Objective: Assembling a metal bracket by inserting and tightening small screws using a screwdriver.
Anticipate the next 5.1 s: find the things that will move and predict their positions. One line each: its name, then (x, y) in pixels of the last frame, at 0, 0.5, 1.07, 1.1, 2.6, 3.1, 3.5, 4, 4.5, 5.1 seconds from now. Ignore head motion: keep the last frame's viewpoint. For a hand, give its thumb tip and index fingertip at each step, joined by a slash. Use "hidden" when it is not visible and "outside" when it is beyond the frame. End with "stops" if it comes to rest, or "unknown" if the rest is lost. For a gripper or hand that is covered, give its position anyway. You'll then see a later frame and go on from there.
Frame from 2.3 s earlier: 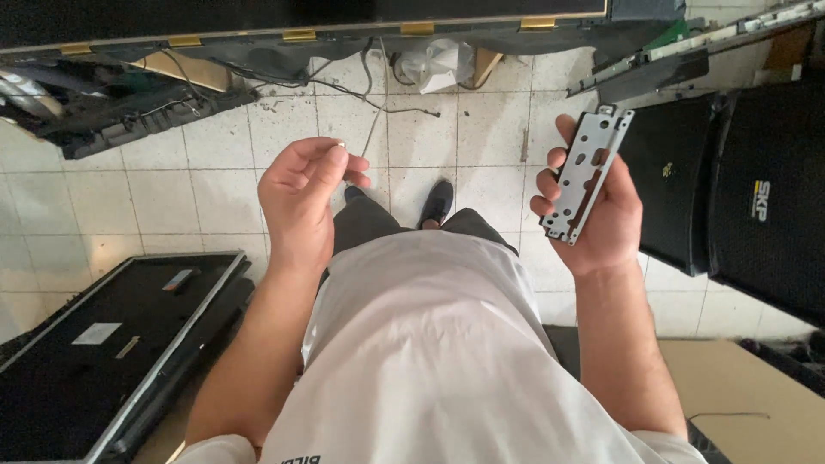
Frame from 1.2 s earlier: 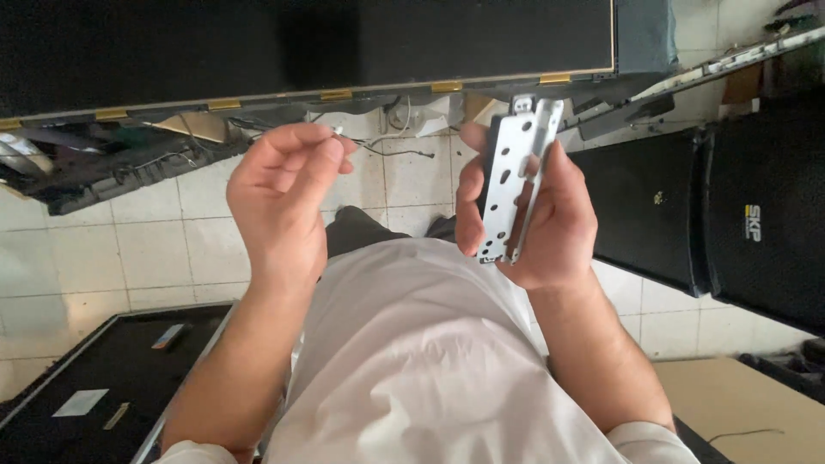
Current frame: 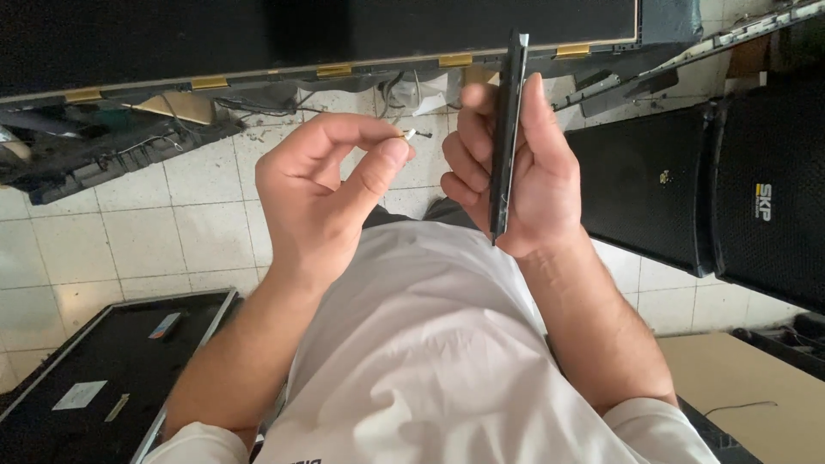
metal bracket with black button panel: (508, 135) (499, 125) (500, 112) (501, 111) (548, 117) (532, 135) (525, 141) (510, 130) (506, 134) (501, 136)
thin cable with white connector: (407, 134) (404, 122) (402, 126) (403, 126) (410, 141) (403, 135) (393, 147) (396, 136) (395, 141) (402, 142)
left hand: (401, 146)/(394, 140) (425, 164)/(426, 154) (461, 186)/(498, 169) (460, 187)/(499, 171) (449, 193)/(439, 199) (494, 209)/(484, 187) (501, 212)/(466, 195) (459, 184)/(456, 194) (460, 194)/(460, 199) (452, 192)/(453, 201)
right hand: (537, 79)/(461, 98) (527, 70)/(452, 88) (529, 62)/(455, 76) (531, 61)/(457, 75) (518, 94)/(516, 78) (526, 123)/(529, 111) (513, 141)/(478, 82) (543, 124)/(512, 99) (533, 124)/(510, 136) (534, 128)/(508, 126)

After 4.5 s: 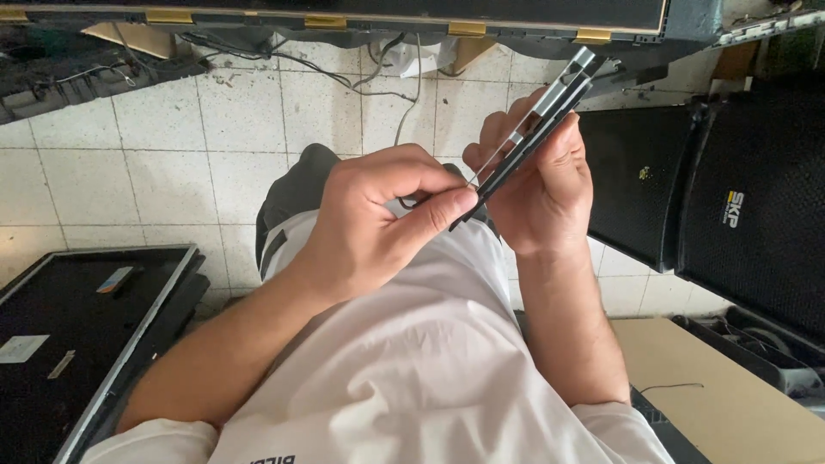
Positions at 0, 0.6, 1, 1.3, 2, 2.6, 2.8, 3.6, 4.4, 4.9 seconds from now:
metal bracket with black button panel: (530, 134) (521, 133) (505, 131) (504, 136) (494, 144) (487, 142) (488, 143) (450, 111) (479, 98) (487, 83)
thin cable with white connector: (401, 126) (407, 128) (411, 125) (400, 124) (402, 122) (405, 122) (405, 120) (423, 91) (421, 84) (414, 173)
left hand: (471, 197)/(469, 202) (460, 192)/(458, 200) (445, 174)/(451, 191) (447, 167)/(454, 187) (439, 177)/(446, 165) (430, 170)/(438, 169) (430, 171)/(438, 169) (405, 130)/(435, 160) (444, 113)/(475, 139) (441, 98)/(453, 145)
right hand: (561, 125)/(531, 135) (556, 127)/(527, 120) (564, 107)/(516, 49) (557, 124)/(511, 45) (553, 121)/(522, 99) (558, 113)/(517, 118) (551, 115)/(516, 129) (511, 103)/(500, 58) (527, 60)/(514, 33) (519, 52)/(482, 10)

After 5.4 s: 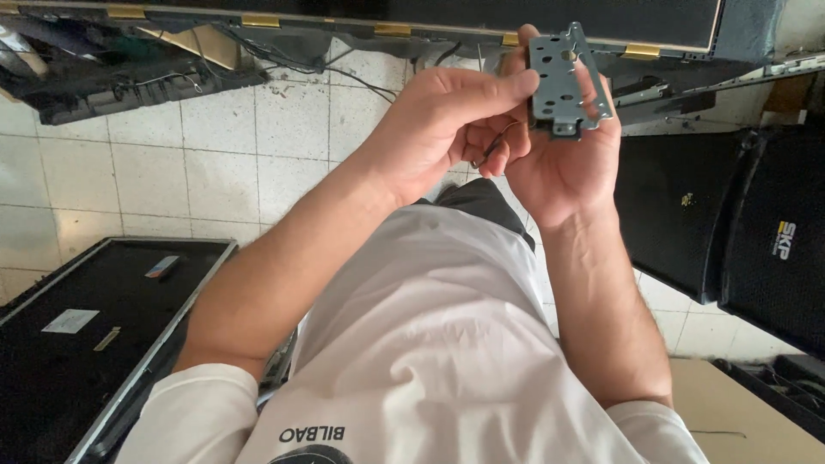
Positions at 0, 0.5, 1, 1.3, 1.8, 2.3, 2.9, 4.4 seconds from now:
metal bracket with black button panel: (565, 80) (577, 87) (580, 106) (584, 109) (572, 107) (561, 102) (557, 91) (512, 35)
thin cable with white connector: (490, 147) (497, 147) (505, 170) (481, 73) (507, 168) (502, 72) (477, 84) (374, 107)
left hand: (532, 79)/(519, 135) (540, 74)/(539, 134) (562, 111)/(547, 167) (580, 119)/(553, 177) (558, 113)/(543, 168) (529, 136)/(530, 166) (521, 136)/(527, 141) (336, 111)/(331, 104)
right hand: (573, 66)/(520, 36) (569, 79)/(508, 58) (575, 76)/(506, 39) (569, 79)/(509, 25) (571, 76)/(525, 22) (575, 75)/(543, 14) (574, 61)/(551, 9) (526, 2)/outside

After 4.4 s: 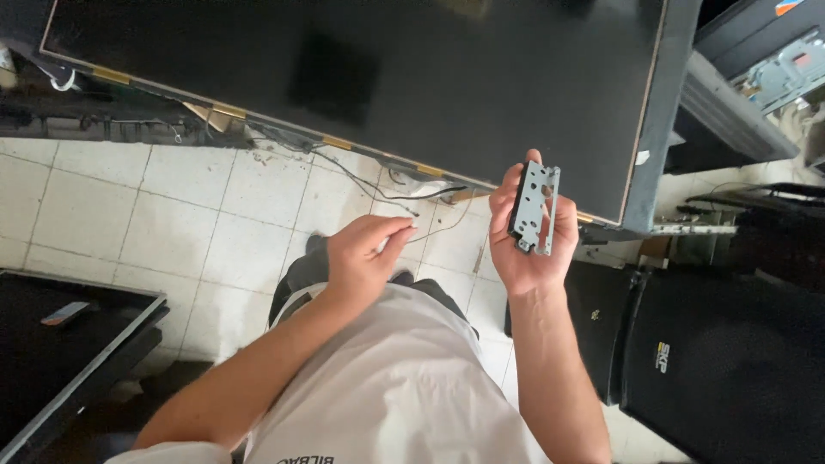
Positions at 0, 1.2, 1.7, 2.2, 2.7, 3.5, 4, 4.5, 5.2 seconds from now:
metal bracket with black button panel: (535, 208) (544, 205) (539, 200) (594, 184) (582, 193) (558, 218) (571, 220) (546, 230) (541, 240)
thin cable with white connector: (441, 231) (497, 204) (494, 213) (413, 249) (453, 256) (552, 233) (495, 209) (503, 199) (503, 219)
left hand: (409, 226)/(411, 223) (518, 234)/(511, 256) (511, 224)/(508, 252) (397, 240)/(394, 245) (436, 233)/(427, 222) (544, 233)/(543, 240) (560, 236)/(556, 248) (539, 231)/(545, 233) (530, 247)/(546, 252)
right hand: (547, 194)/(534, 155) (559, 195)/(552, 158) (557, 186)/(550, 150) (590, 179)/(587, 146) (601, 200)/(592, 161) (570, 216)/(570, 192) (570, 232)/(569, 203) (541, 241)/(545, 220) (530, 244)/(533, 228)

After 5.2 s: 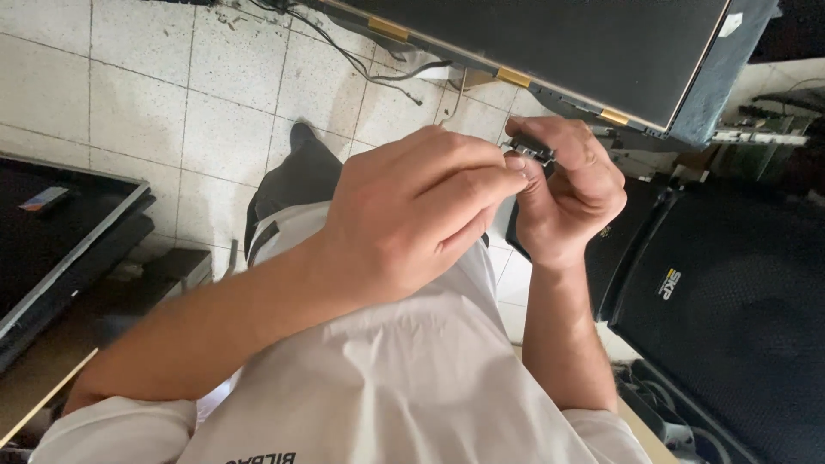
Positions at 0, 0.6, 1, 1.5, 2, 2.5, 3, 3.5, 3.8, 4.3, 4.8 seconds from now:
metal bracket with black button panel: (530, 148) (562, 196) (570, 203) (562, 192) (516, 166) stops
thin cable with white connector: (454, 110) (442, 128) (448, 123) (458, 124) (443, 111) (446, 107) (443, 107) (436, 109) (436, 119) (440, 113) (444, 117)
left hand: (495, 164)/(521, 177) (501, 195)/(483, 205) (491, 182)/(486, 185) (469, 178)/(467, 167) (499, 177)/(500, 185) (480, 158)/(473, 194) (474, 157)/(464, 204) (495, 164)/(479, 192) (501, 176)/(502, 185) (491, 180)/(512, 172) (490, 186)/(515, 171)
right hand: (512, 155)/(522, 127) (548, 202)/(528, 176) (504, 188)/(519, 189) (496, 163)/(510, 175) (475, 146)/(497, 157) (498, 148)/(488, 166) (489, 152)/(490, 169) (491, 156)/(486, 171) (484, 156)/(481, 173) (492, 159)/(484, 172) (477, 150)/(483, 169)

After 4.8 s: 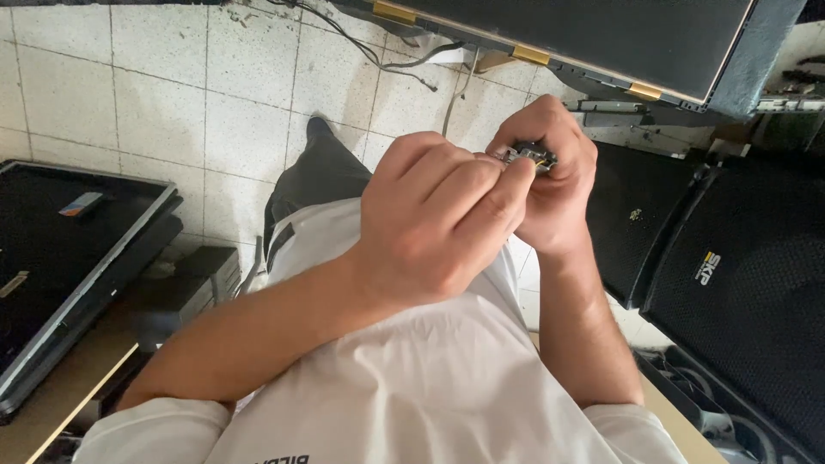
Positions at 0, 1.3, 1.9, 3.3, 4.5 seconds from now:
metal bracket with black button panel: (531, 156) (531, 147) (521, 136) outside hidden
thin cable with white connector: (450, 110) (444, 107) (360, 90) hidden hidden
left hand: (502, 182)/(529, 164) (510, 167)/(525, 160) (374, 85)/(382, 77) outside unknown
right hand: (489, 141)/(497, 161) (481, 132)/(498, 148) (471, 130)/(500, 129) unknown

